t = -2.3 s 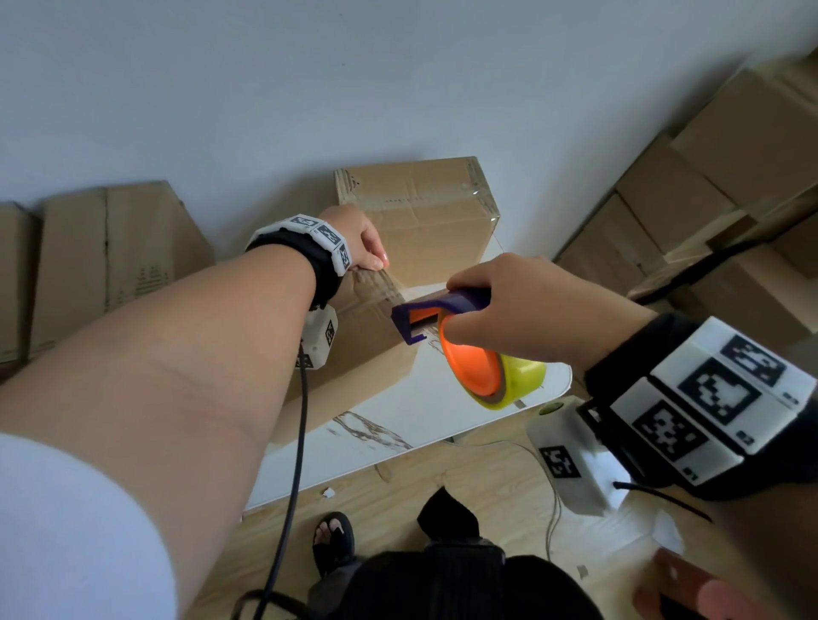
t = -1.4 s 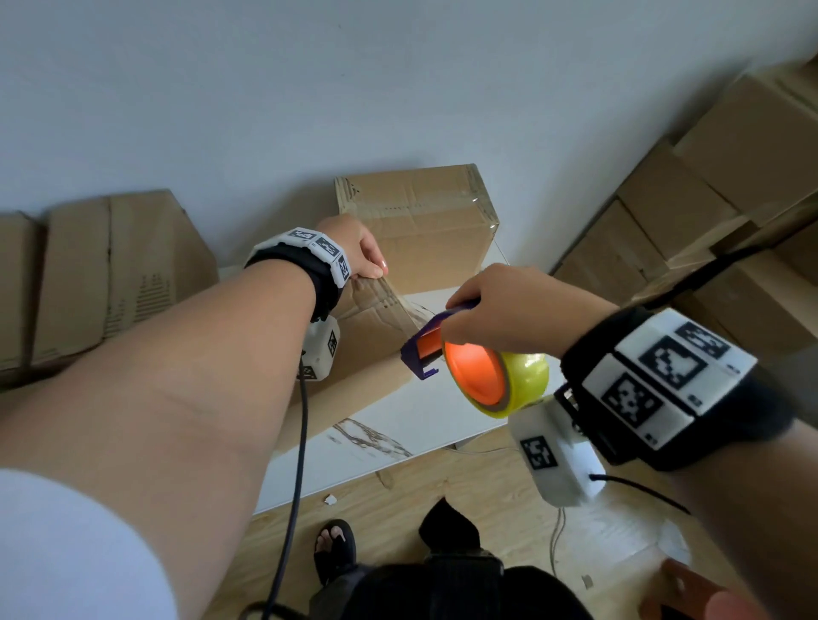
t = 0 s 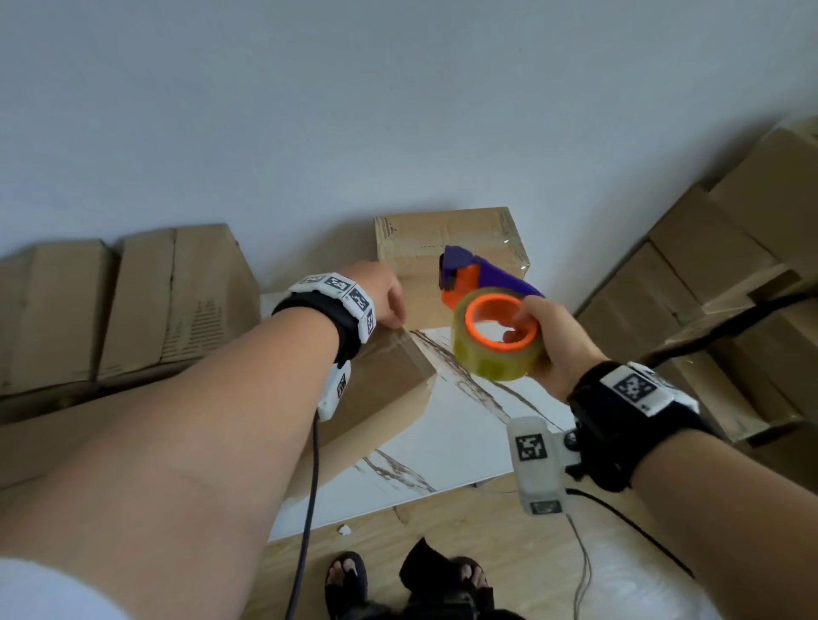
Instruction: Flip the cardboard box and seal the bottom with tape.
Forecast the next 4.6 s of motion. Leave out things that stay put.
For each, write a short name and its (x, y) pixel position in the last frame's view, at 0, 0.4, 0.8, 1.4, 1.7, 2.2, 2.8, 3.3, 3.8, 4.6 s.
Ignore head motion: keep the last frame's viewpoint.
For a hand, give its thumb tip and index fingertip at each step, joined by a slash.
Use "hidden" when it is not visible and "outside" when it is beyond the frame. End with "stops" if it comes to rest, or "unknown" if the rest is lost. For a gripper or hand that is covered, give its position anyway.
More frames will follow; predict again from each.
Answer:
purple and orange tape dispenser: (491, 320) (436, 304) (442, 316) (440, 317) (435, 312) (446, 292) (464, 285) (437, 281) (432, 251) (450, 247)
brown cardboard box with taped seam: (368, 399) (354, 405) (345, 408) (345, 423) (341, 431) (354, 414) (382, 371) (371, 391) (355, 390) (355, 390)
left hand: (400, 326)/(403, 319) (395, 321)/(391, 309) (382, 317)/(386, 311) (374, 314)/(372, 311) (356, 320)/(346, 317) (285, 316)/(281, 308) (324, 323)/(290, 276) (348, 343)/(310, 337) (339, 206)/(359, 235) (370, 242)/(376, 242)
right hand: (511, 319)/(504, 318) (444, 319)/(423, 314) (455, 325)/(436, 320) (457, 328)/(462, 333) (449, 323)/(458, 332) (461, 298)/(463, 306) (478, 288)/(475, 300) (454, 286)/(458, 294) (454, 262)/(459, 231) (461, 257)/(473, 224)

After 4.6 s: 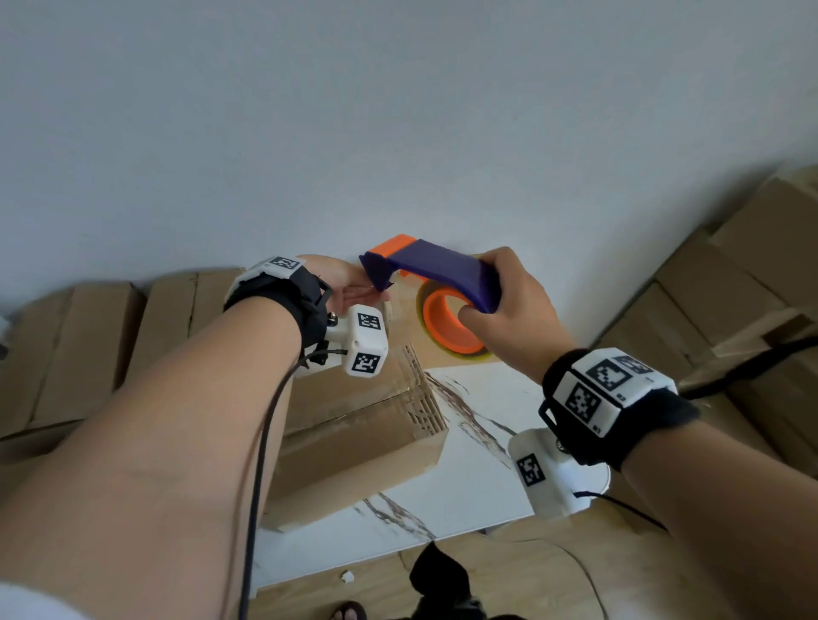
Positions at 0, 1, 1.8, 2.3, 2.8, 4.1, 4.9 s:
purple and orange tape dispenser: (447, 298) (473, 390) (456, 402) (457, 404) (452, 395) (489, 462) (509, 481)
brown cardboard box with taped seam: (358, 428) (375, 442) (358, 434) (358, 434) (359, 436) (373, 450) (376, 458)
left hand: (376, 288)/(381, 288) (416, 339)/(415, 338) (409, 339)/(407, 338) (414, 334)/(408, 328) (407, 353)/(417, 357) (418, 362)/(426, 360) (420, 363)/(426, 359)
right hand: (457, 307)/(469, 276) (458, 359)/(470, 358) (439, 372)/(443, 370) (441, 373)/(448, 374) (426, 351)/(449, 362) (459, 431)/(476, 423) (497, 444)/(493, 438)

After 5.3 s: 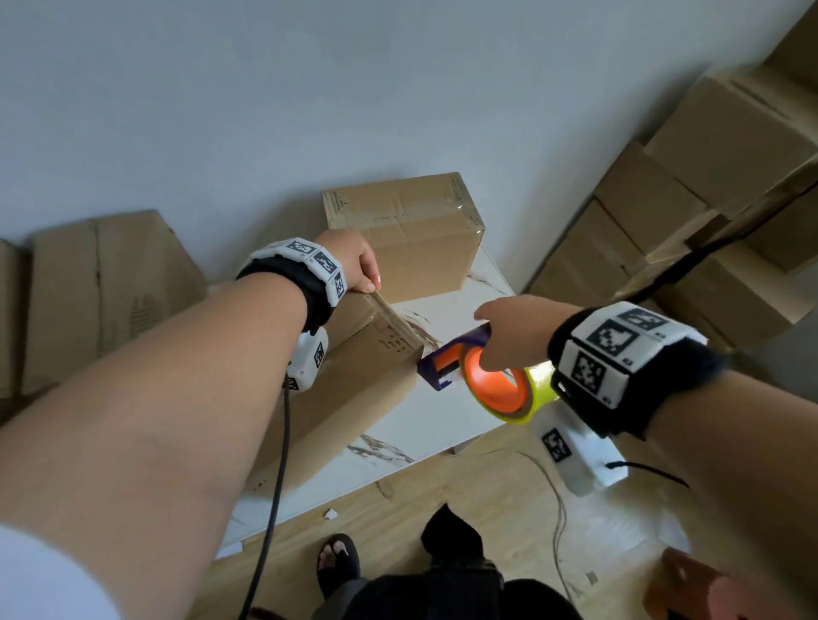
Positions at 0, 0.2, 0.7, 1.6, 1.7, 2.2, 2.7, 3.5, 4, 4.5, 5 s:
purple and orange tape dispenser: (493, 378) (507, 318) (368, 276) (356, 305) (359, 305) (437, 277) (433, 286) (482, 289) (459, 321) (454, 338) (454, 338)
brown cardboard box with taped seam: (345, 381) (336, 391) (310, 416) (324, 425) (323, 420) (354, 358) (364, 363) (353, 361) (350, 362) (352, 368) (343, 329)
left hand: (375, 287)/(382, 284) (350, 288)/(356, 287) (323, 307)/(326, 298) (315, 306)/(306, 305) (321, 300)/(309, 301) (329, 307)/(316, 302) (283, 313)/(238, 324) (258, 333)/(243, 337) (264, 338)/(249, 338) (301, 349)/(249, 386) (315, 325)/(233, 348)
right hand: (487, 351)/(486, 345) (513, 305)/(526, 320) (383, 291)/(368, 291) (358, 305)/(365, 301) (361, 303)/(368, 299) (440, 284)/(444, 287) (443, 281)/(450, 284) (494, 301)/(492, 319) (470, 335)/(477, 350) (440, 276)/(443, 275) (428, 278)/(436, 274)

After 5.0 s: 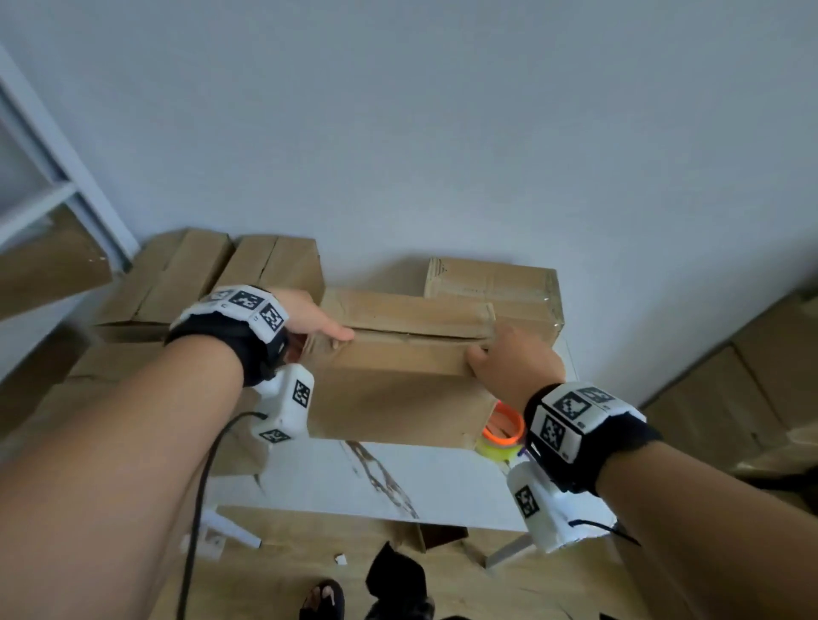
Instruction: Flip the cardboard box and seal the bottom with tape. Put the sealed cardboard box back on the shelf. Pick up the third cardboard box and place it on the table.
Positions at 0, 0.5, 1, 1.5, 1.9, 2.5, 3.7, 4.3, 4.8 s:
brown cardboard box with taped seam: (403, 367) (480, 245) (490, 245) (508, 244) stops
brown cardboard box with printed flap: (275, 266) (275, 266) (275, 266) (280, 287) (270, 286) (320, 298) (343, 377) (376, 383) (394, 383)
left hand: (372, 345)/(315, 345) (434, 193)/(399, 220) (458, 194)/(429, 214) (271, 271)/(253, 286) (241, 289)/(230, 291) (296, 305)/(298, 315) (309, 328)/(296, 322) (345, 341)/(328, 331) (380, 325)/(347, 299)
right hand: (479, 345)/(492, 346) (559, 215)/(568, 230) (546, 210)/(560, 191) (351, 240)/(354, 244) (283, 288)/(300, 285) (299, 333)/(348, 279) (391, 428)/(365, 333) (386, 376)/(423, 357) (495, 379)/(500, 381)

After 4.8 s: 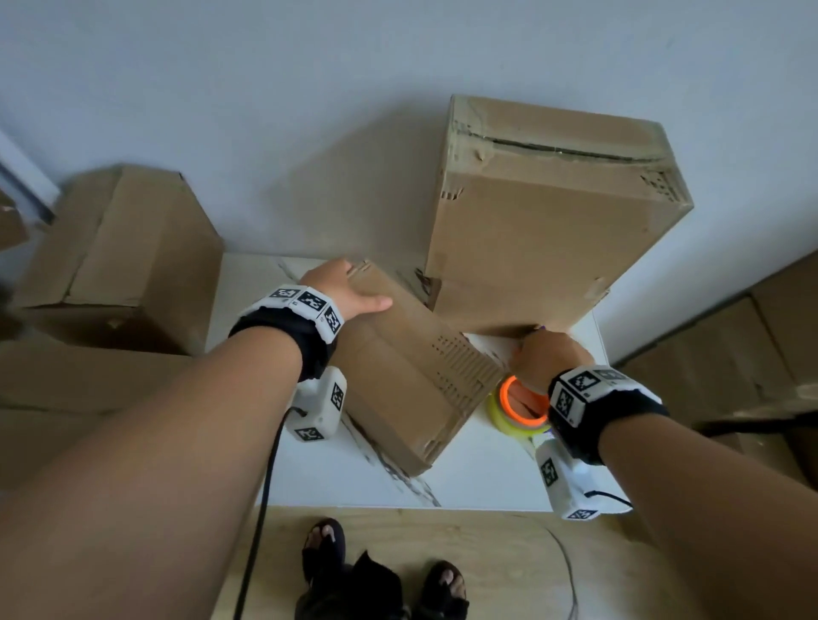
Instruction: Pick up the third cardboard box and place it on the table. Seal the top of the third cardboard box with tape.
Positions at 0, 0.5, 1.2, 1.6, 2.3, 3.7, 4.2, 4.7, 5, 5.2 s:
purple and orange tape dispenser: (521, 399) (526, 389) (518, 393) (534, 388) (470, 287) (376, 304) (376, 330) (377, 331) (383, 330) (383, 333)
brown cardboard box with printed flap: (409, 368) (407, 365) (404, 363) (410, 376) (400, 389) (400, 389) (400, 389) (400, 389) (401, 391) (396, 395)
left hand: (392, 301)/(345, 264) (390, 303)/(349, 269) (390, 303)/(349, 274) (394, 293)/(363, 258) (393, 209)/(403, 232) (305, 248)/(297, 257) (321, 279)/(317, 281) (326, 291)/(321, 300) (339, 292)/(320, 304) (334, 290)/(323, 281)
right hand: (524, 359)/(528, 359) (532, 381)/(555, 355) (531, 401)/(544, 406) (556, 384)/(570, 370) (484, 283)/(488, 225) (382, 294)/(351, 240) (369, 313)/(358, 293) (368, 317)/(356, 296) (372, 312)/(360, 296) (372, 315)/(358, 303)

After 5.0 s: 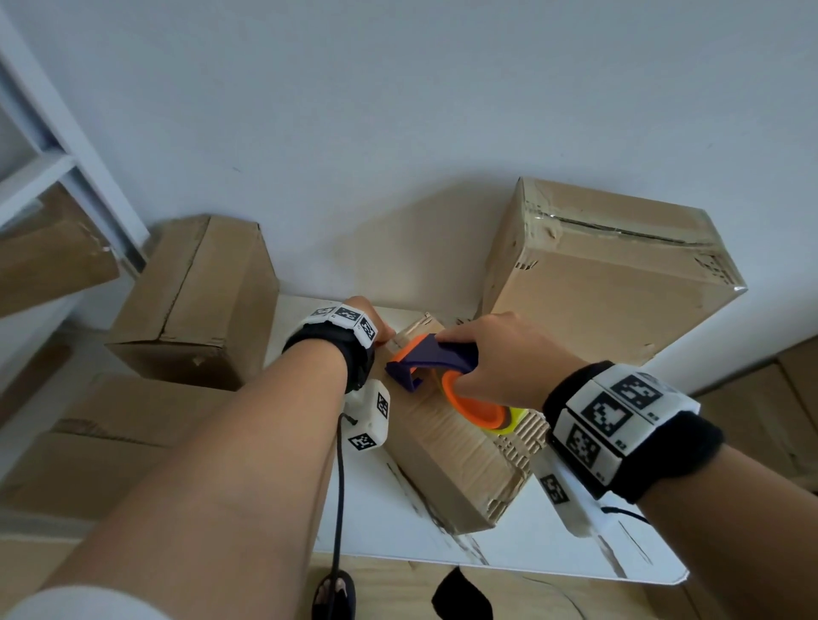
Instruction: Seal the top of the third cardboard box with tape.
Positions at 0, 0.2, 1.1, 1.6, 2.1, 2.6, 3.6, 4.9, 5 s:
purple and orange tape dispenser: (460, 385) (460, 387) (442, 377) (438, 368) (468, 402) (518, 449) (501, 442) (457, 395) (465, 401)
brown cardboard box with printed flap: (454, 441) (454, 446) (431, 425) (430, 426) (443, 427) (438, 400) (443, 428) (412, 380) (416, 383)
left hand: (392, 340)/(373, 350) (391, 338)/(382, 329) (389, 313)/(382, 312) (392, 314)/(389, 314) (397, 320)/(396, 317) (400, 318)/(396, 315) (434, 383)/(429, 381) (388, 328)/(385, 292) (390, 326)/(386, 290)
right hand: (452, 367)/(436, 351) (452, 371)/(434, 357) (427, 354)/(430, 350) (428, 349)/(425, 343) (453, 382)/(457, 374) (485, 418)/(492, 407) (470, 415)/(483, 399) (458, 383)/(439, 349) (462, 381)/(447, 359)

